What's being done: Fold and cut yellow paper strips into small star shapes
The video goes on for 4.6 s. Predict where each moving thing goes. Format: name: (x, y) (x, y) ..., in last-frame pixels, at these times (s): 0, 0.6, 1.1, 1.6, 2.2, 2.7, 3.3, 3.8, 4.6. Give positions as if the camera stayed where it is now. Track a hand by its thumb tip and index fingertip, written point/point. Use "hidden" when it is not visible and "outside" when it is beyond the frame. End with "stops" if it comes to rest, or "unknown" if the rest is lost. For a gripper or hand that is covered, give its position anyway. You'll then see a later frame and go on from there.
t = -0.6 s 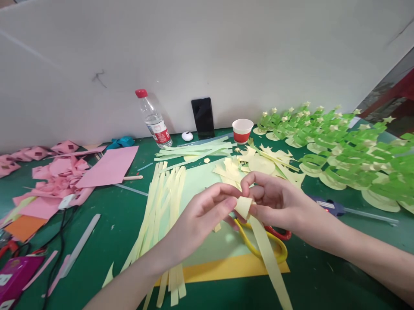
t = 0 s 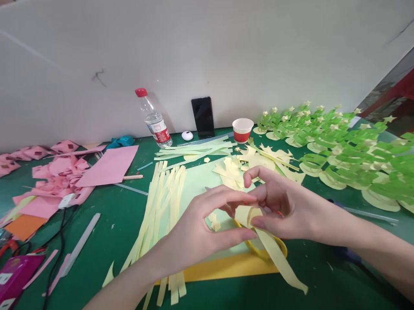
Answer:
pale yellow paper strip: (249, 217) (241, 214) (239, 212) (245, 209) (248, 216) (233, 218) (249, 218) (248, 234) (247, 230)
left hand: (258, 235)/(261, 202) (251, 225)/(255, 217) (250, 221)/(252, 209) (245, 213)/(246, 207) (242, 208)/(241, 208) (245, 219)/(245, 196) (248, 215)/(250, 248) (250, 233)/(234, 263) (243, 212)/(229, 242)
right hand: (248, 223)/(243, 192) (247, 220)/(245, 190) (244, 208)/(246, 189) (249, 202)/(251, 184) (249, 216)/(245, 208) (235, 223)/(242, 235) (248, 217)/(264, 234) (237, 222)/(258, 248) (235, 220)/(255, 240)

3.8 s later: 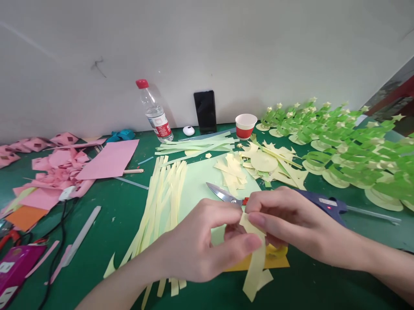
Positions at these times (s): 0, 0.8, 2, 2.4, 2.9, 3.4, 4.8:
pale yellow paper strip: (253, 230) (252, 226) (250, 220) (253, 223) (256, 228) (254, 246) (262, 229)
left hand: (255, 229)/(238, 258) (248, 208)/(233, 238) (254, 218)/(255, 225) (259, 220)/(261, 231) (255, 219)/(258, 234) (250, 233)/(250, 257) (257, 218)/(250, 244)
right hand: (241, 217)/(263, 244) (241, 215)/(260, 236) (256, 228)/(283, 241) (263, 236)/(283, 248) (266, 233)/(294, 244) (257, 229)/(255, 242) (245, 213)/(267, 238)

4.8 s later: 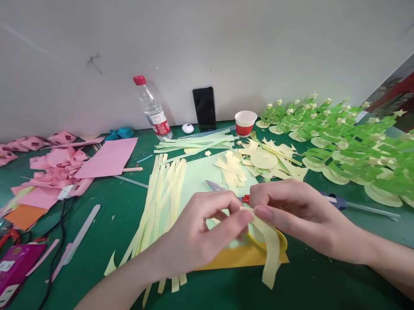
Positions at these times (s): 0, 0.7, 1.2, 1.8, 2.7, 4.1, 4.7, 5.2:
pale yellow paper strip: (262, 226) (265, 234) (258, 220) (251, 221) (255, 227) (249, 235) (252, 233) (248, 214)
left hand: (257, 215)/(250, 241) (249, 209)/(238, 240) (247, 209)/(245, 234) (242, 203)/(241, 230) (245, 211)/(239, 242) (244, 210)/(245, 234) (246, 210)/(246, 236) (246, 209)/(250, 223)
right hand: (245, 210)/(267, 235) (245, 217)/(257, 244) (246, 203)/(259, 231) (244, 208)/(260, 234) (242, 225)/(261, 230) (239, 219)/(272, 252) (239, 227)/(266, 250) (245, 221)/(267, 244)

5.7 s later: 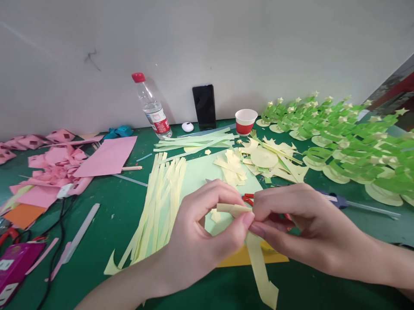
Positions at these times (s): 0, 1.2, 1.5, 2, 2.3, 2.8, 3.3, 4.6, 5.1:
pale yellow paper strip: (246, 219) (247, 213) (252, 225) (242, 225) (247, 219) (248, 215) (243, 210) (250, 208) (214, 202)
left hand: (245, 215)/(247, 224) (260, 218)/(256, 247) (257, 220)/(264, 254) (246, 217)/(230, 263) (243, 218)/(235, 255) (244, 220)/(251, 250) (239, 215)/(245, 242) (245, 206)/(251, 206) (247, 193)/(237, 206)
right hand: (246, 224)/(264, 249) (253, 213)/(268, 233) (254, 208)/(269, 238) (259, 207)/(269, 225) (247, 209)/(251, 215) (245, 220)/(249, 221) (248, 212)/(246, 215) (254, 199)/(264, 215) (253, 193)/(254, 215)

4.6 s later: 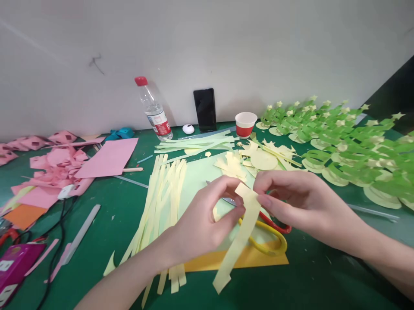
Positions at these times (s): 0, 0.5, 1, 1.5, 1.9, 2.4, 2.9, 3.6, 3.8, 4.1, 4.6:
pale yellow paper strip: (250, 208) (214, 202) (224, 208) (230, 212) (229, 216) (213, 198) (240, 193) (241, 193) (237, 191) (238, 199) (259, 186)
left hand: (245, 206)/(250, 207) (246, 194)/(237, 207) (259, 198)/(238, 214) (253, 208)/(251, 214) (242, 204)/(256, 215) (244, 200)/(244, 204) (245, 201)/(246, 206) (250, 203)/(250, 210) (248, 206)/(258, 211) (238, 210)/(263, 218) (242, 210)/(255, 224)
right hand: (253, 200)/(263, 215) (252, 194)/(253, 216) (236, 209)/(265, 234) (240, 211)/(285, 236) (247, 218)/(257, 229) (248, 207)/(261, 227) (247, 207)/(255, 228) (246, 210)/(281, 242) (249, 213)/(260, 244) (258, 215)/(273, 239) (251, 211)/(260, 238)

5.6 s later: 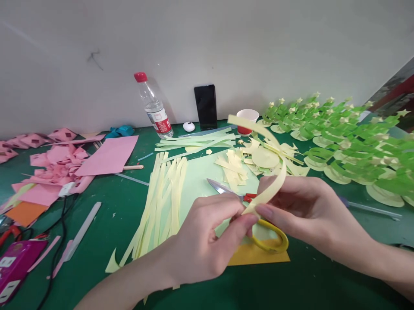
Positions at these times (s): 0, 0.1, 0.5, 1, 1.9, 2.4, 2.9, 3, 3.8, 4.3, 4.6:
pale yellow paper strip: (270, 192) (270, 190) (256, 185) (257, 185) (234, 187) (237, 191) (237, 192) (235, 190) (241, 188) stops
left hand: (254, 214)/(247, 248) (252, 212)/(250, 251) (244, 199)/(242, 236) (244, 198)/(238, 239) (247, 196)/(254, 202) (243, 189)/(245, 193) (244, 192)/(248, 197) (246, 196)/(254, 201) (246, 201)/(253, 207) (242, 197)/(249, 199) (242, 199)/(249, 203)
right hand: (248, 210)/(254, 224) (248, 211)/(254, 226) (250, 198)/(253, 219) (259, 207)/(255, 217) (247, 205)/(253, 218) (252, 196)/(250, 199) (249, 203)/(251, 204) (249, 202)/(254, 215) (253, 204)/(263, 229) (247, 206)/(264, 231) (247, 208)/(283, 237)

